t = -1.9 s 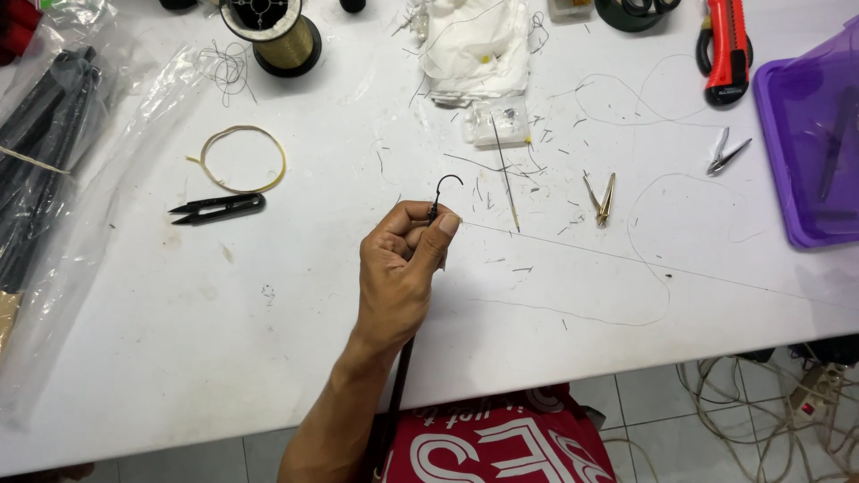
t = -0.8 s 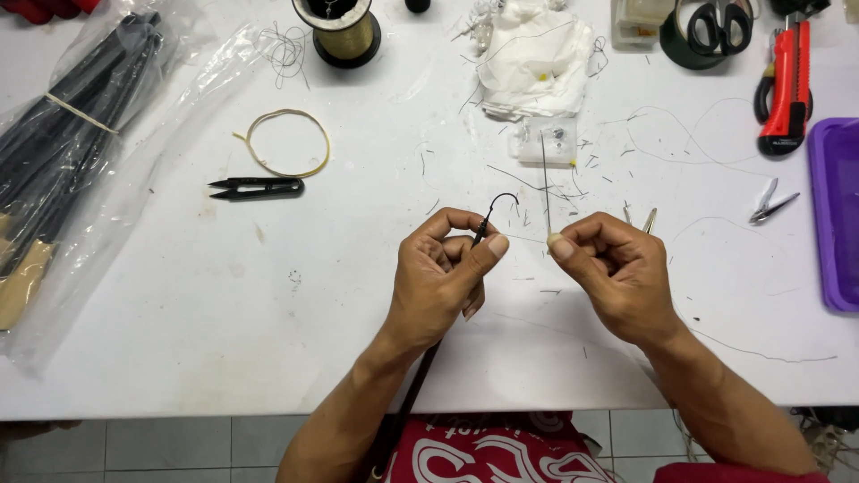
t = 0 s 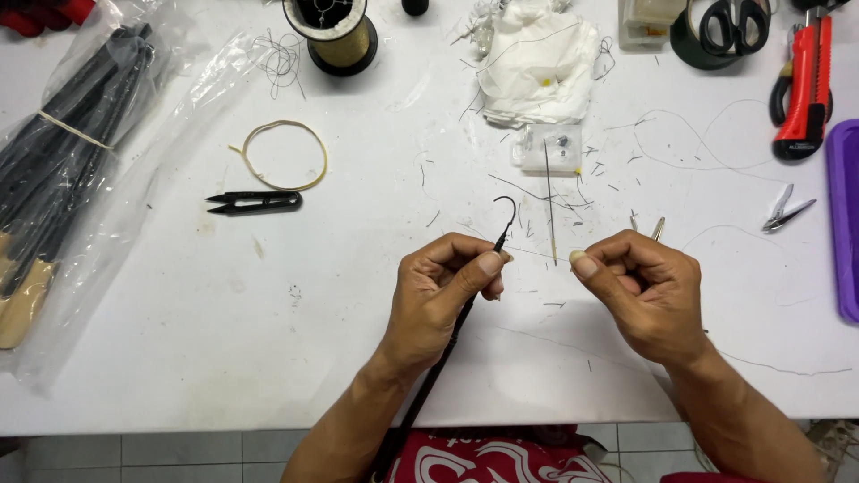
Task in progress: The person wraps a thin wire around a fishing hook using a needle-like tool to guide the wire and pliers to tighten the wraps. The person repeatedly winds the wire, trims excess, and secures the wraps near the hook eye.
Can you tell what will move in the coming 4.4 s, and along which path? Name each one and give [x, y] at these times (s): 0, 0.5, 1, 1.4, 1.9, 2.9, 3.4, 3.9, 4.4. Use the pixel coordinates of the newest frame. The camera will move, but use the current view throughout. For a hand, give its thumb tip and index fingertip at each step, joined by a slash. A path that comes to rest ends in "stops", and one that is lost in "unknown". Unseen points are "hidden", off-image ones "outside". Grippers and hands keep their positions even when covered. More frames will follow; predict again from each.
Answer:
black rod with hook tip: [452, 341] [457, 348] [458, 343] [457, 359] [471, 342] [454, 406] [445, 399] stops
thin wrapping wire: [711, 350] [720, 353] [723, 359] [721, 360] [710, 354] [596, 278] [554, 299] [559, 286] [560, 285]
left hand: [496, 259]/[503, 257] [514, 276]/[501, 257] [498, 269]/[510, 262] [513, 280]/[499, 264] [509, 275]/[529, 275] [552, 312]/[545, 306] [527, 290]/[526, 284] [518, 298]/[528, 283] [519, 296]/[530, 286]
right hand: [578, 263]/[580, 273] [581, 264]/[585, 279] [586, 264]/[589, 277] [587, 267]/[591, 282] [582, 271]/[586, 285] [629, 259]/[608, 274] [578, 313]/[570, 311] [587, 292]/[580, 297] [582, 291]/[583, 291]

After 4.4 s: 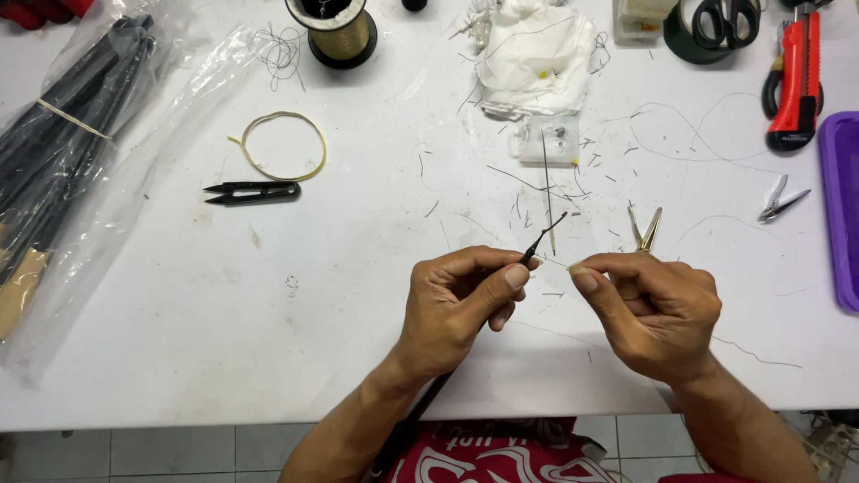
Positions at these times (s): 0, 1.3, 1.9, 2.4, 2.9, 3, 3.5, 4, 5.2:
black rod with hook tip: [442, 381] [493, 314] [420, 413] [435, 382] [436, 372] stops
left hand: [519, 272]/[530, 264] [518, 265]/[524, 242] [521, 268]/[525, 242] [517, 266]/[514, 253] [510, 264]/[511, 255] [511, 263]/[510, 253] [505, 264]/[517, 259] [519, 276]/[503, 262] [518, 275]/[502, 258]
right hand: [581, 269]/[583, 270] [592, 272]/[591, 275] [559, 292]/[556, 287] [578, 283]/[577, 278] [581, 284]/[586, 272] [575, 298]/[581, 288] [590, 273]/[595, 265] stops

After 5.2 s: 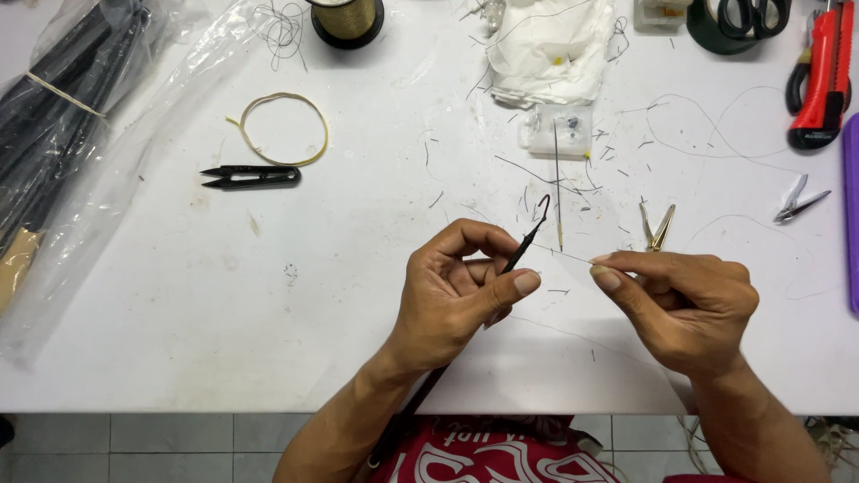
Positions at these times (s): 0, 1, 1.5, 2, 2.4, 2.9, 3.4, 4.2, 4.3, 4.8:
black rod with hook tip: [439, 373] [442, 377] [436, 384] [427, 386] [424, 389] [428, 393] [428, 395] [420, 405] [418, 413] [413, 421]
thin wrapping wire: [573, 256] [573, 265] [557, 271] [610, 341] [606, 345] [607, 347] [610, 347] [608, 345] [610, 345] [604, 336]
long metal needle tool: [558, 186] [558, 186] [558, 186] [558, 186] [551, 182] [632, 168] [630, 167] [652, 263] [644, 304] [599, 305]
left hand: [528, 276]/[511, 257] [524, 269]/[534, 257] [539, 273]/[533, 259] [523, 264]/[521, 256] [521, 264]/[518, 254] [529, 262]/[526, 264] [531, 261]/[526, 262] [530, 259]/[528, 262] stops
right hand: [603, 268]/[609, 262] [600, 276]/[607, 269] [576, 283]/[578, 276] [584, 200]/[590, 181] [554, 200]/[565, 204] [632, 169]/[636, 177] [628, 165]/[631, 173] [666, 269]/[666, 277] [655, 300]/[663, 307] [608, 302]/[617, 312]

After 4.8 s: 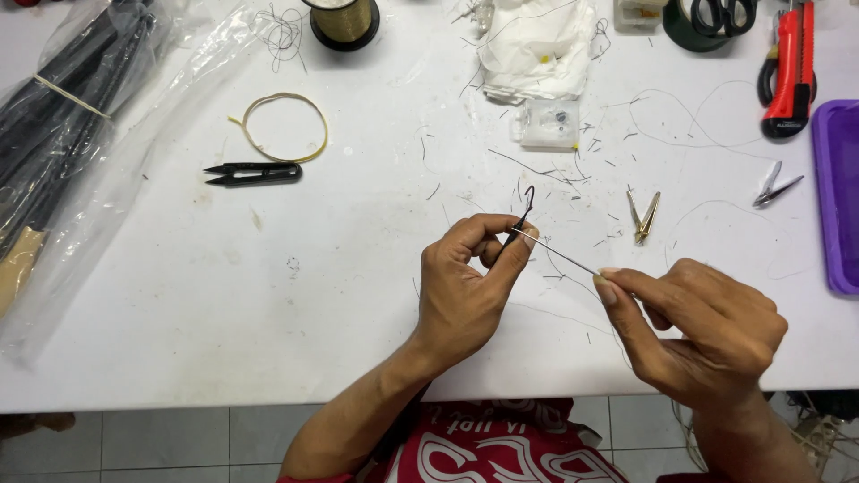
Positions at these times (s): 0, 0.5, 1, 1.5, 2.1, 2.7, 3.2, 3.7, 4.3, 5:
black rod with hook tip: [421, 392] [420, 392] [429, 375] [431, 371] [428, 369] [429, 364] [432, 364] [433, 352] [444, 317] [413, 318]
thin wrapping wire: [600, 303] [599, 304] [603, 312] [606, 317] [591, 256] [658, 265] [662, 259] [644, 264] [614, 243] [589, 228]
long metal needle tool: [595, 274] [595, 274] [640, 180] [552, 175] stops
gold nail clipper: [642, 223] [642, 223] [642, 223] [642, 223] [642, 223] [642, 223] [642, 223] [642, 223] [643, 202] [601, 74]
left hand: [530, 235]/[528, 232] [529, 236]/[529, 232] [523, 234]/[524, 236] [523, 237]/[520, 231] [514, 226]/[511, 229] [509, 224]/[504, 228] [510, 223]/[506, 227] [505, 212]/[503, 220] [509, 182]/[507, 189] [499, 179]/[499, 191]
right hand: [603, 271]/[611, 279] [607, 271]/[615, 281] [641, 192]/[646, 201] [552, 179]/[565, 195] [623, 262]/[603, 279] [821, 295]/[807, 316] [830, 280]/[813, 303] [782, 249]/[794, 228] [634, 217]/[652, 224] [606, 128]/[621, 152]

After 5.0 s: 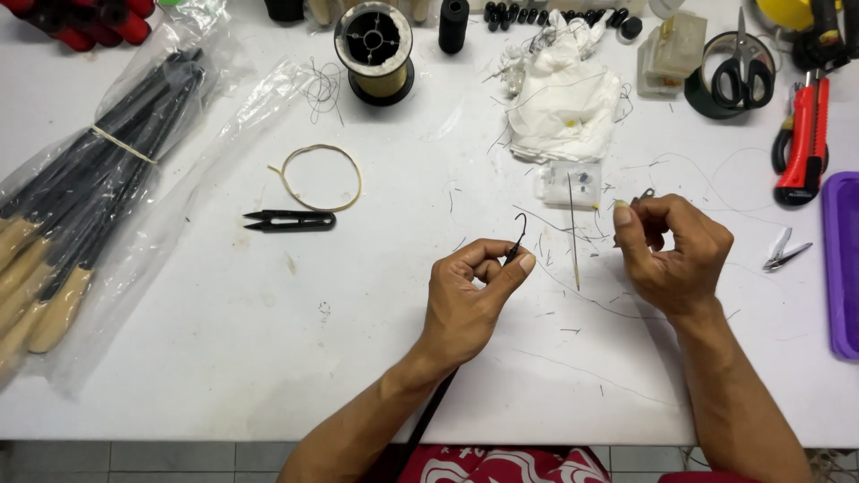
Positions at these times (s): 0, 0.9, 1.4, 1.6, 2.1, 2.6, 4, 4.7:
black rod with hook tip: [444, 382] [456, 386] [475, 417] [483, 421] [486, 417] [484, 410] stops
thin wrapping wire: [611, 311] [618, 330] [628, 345] [630, 346] [623, 336] stops
gold nail clipper: [636, 212] [643, 251] [659, 301] [657, 304] [650, 315] [640, 315] [602, 331] [599, 329]
left hand: [528, 257]/[527, 264] [542, 269]/[538, 265] [575, 305]/[560, 284] [567, 297]/[564, 286] [560, 295]/[561, 284] [568, 305]/[554, 291] [572, 316]/[565, 301] [574, 319]/[566, 304]
right hand: [628, 207]/[641, 229] [617, 241]/[626, 257] [630, 257]/[635, 272] [626, 264]/[634, 278] [627, 293]/[627, 298] [627, 306]/[678, 265] [586, 339]/[630, 325] [588, 338]/[625, 328]

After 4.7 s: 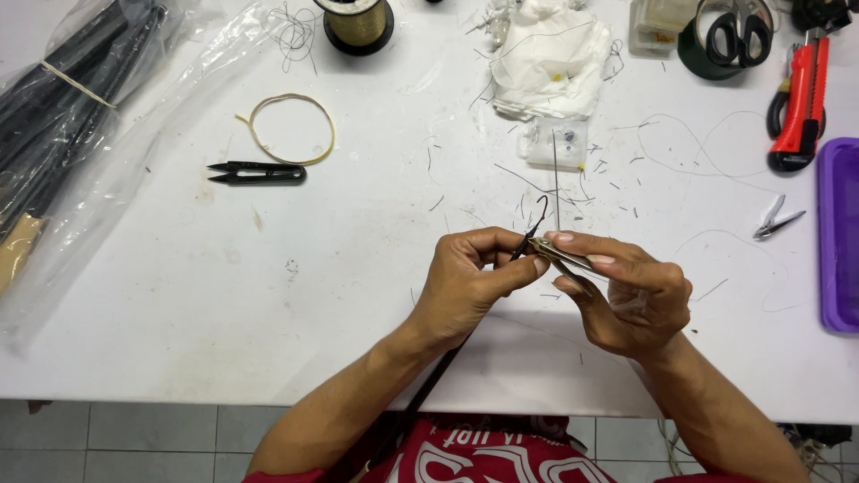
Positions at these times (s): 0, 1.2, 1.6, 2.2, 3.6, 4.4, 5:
black rod with hook tip: [448, 357] [441, 358] [437, 366] [477, 297] [542, 294] [472, 359] [537, 264]
thin wrapping wire: [599, 280] [624, 284] [671, 294] [538, 243] [725, 295] stops
gold nail clipper: [568, 259] [648, 219] [655, 224] [655, 224] [655, 224] [655, 224] hidden
left hand: [547, 264]/[540, 251] [538, 250]/[536, 250] [537, 249]/[528, 243] [495, 220]/[512, 215] [535, 318]/[515, 325] [550, 258]/[551, 248] [552, 262]/[557, 229]
right hand: [560, 281]/[598, 266] [620, 206]/[642, 206] [564, 241]/[521, 240] [557, 259]/[548, 259] [649, 169]/[637, 173] [579, 218]/[571, 217] [595, 206]/[587, 201]

